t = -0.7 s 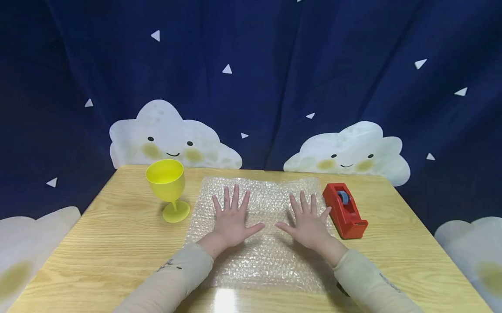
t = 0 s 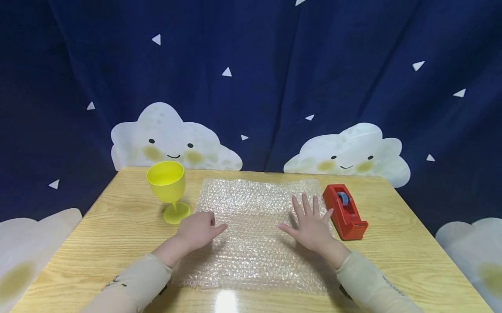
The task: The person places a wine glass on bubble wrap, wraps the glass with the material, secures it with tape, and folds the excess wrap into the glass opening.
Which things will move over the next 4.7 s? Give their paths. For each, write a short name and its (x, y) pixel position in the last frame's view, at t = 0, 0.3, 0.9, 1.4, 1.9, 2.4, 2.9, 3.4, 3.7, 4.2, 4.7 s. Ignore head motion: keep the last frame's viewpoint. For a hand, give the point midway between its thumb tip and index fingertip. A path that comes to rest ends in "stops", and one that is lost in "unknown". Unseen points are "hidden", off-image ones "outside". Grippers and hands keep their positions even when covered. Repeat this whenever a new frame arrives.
yellow plastic wine glass: (169, 190) (169, 190) (169, 190) (171, 191) (171, 187) (192, 181) (208, 183) (243, 192) (265, 201) (289, 216) (297, 221)
clear bubble wrap sheet: (259, 231) (259, 231) (259, 231) (259, 231) (259, 231) (256, 229) (251, 226) (250, 225) stops
left hand: (223, 228) (196, 232) (164, 197) (173, 185) (174, 181) (191, 174) (208, 176) (244, 183) (266, 190) (290, 207) (299, 212)
right hand: (289, 210) (288, 210) (293, 212) (298, 214) (307, 230) (302, 228) (311, 224) (320, 232) stops

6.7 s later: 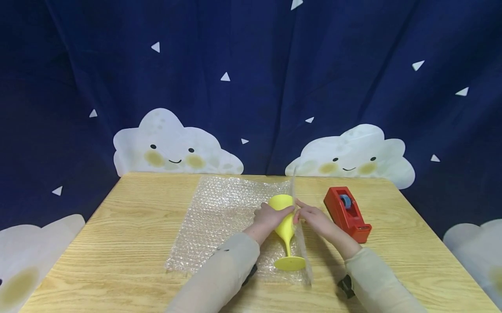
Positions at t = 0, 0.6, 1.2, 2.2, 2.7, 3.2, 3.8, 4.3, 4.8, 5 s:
yellow plastic wine glass: (285, 224) (280, 225) (278, 223) (276, 223) stops
clear bubble wrap sheet: (246, 223) (243, 221) (241, 217) (252, 235) (253, 236) (255, 236) (256, 236) stops
left hand: (281, 208) (273, 208) (273, 211) (271, 212) (271, 211) (268, 211) stops
right hand: (299, 216) (304, 205) (301, 212) (285, 216) (284, 214) (285, 214) (278, 215) (278, 214) (283, 213) (283, 215)

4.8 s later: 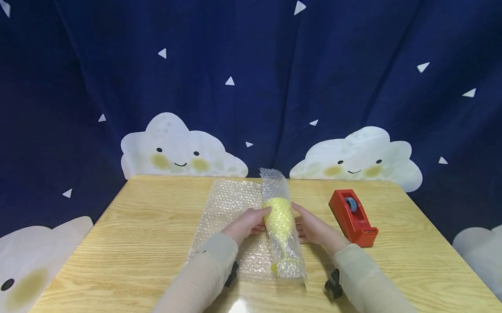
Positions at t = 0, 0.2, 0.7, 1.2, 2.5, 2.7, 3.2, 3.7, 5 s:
yellow plastic wine glass: (280, 225) (279, 225) (278, 226) (280, 227) (274, 227) (274, 227) (273, 227) stops
left hand: (273, 213) (272, 214) (270, 216) (268, 218) (259, 209) (268, 213) (272, 214) (265, 213) (263, 219)
right hand: (289, 216) (288, 218) (286, 220) (285, 220) (285, 222) (284, 222) (287, 220) (282, 221) (280, 222)

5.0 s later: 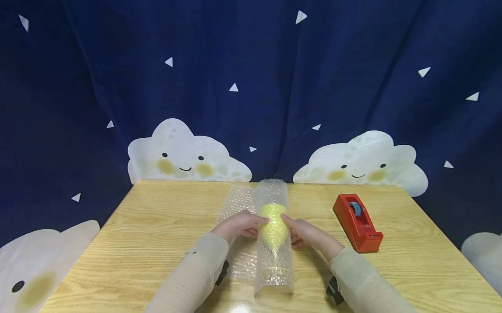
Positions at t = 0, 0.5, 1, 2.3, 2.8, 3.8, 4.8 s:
right hand: (284, 226) (283, 226) (283, 225) (280, 228) (277, 228) stops

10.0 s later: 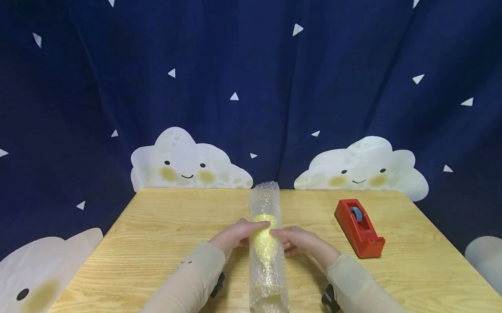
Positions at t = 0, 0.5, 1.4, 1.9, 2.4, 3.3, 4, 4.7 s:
right hand: (274, 235) (274, 236) (274, 235) (276, 233) (274, 234) (278, 231) (281, 227) (281, 226)

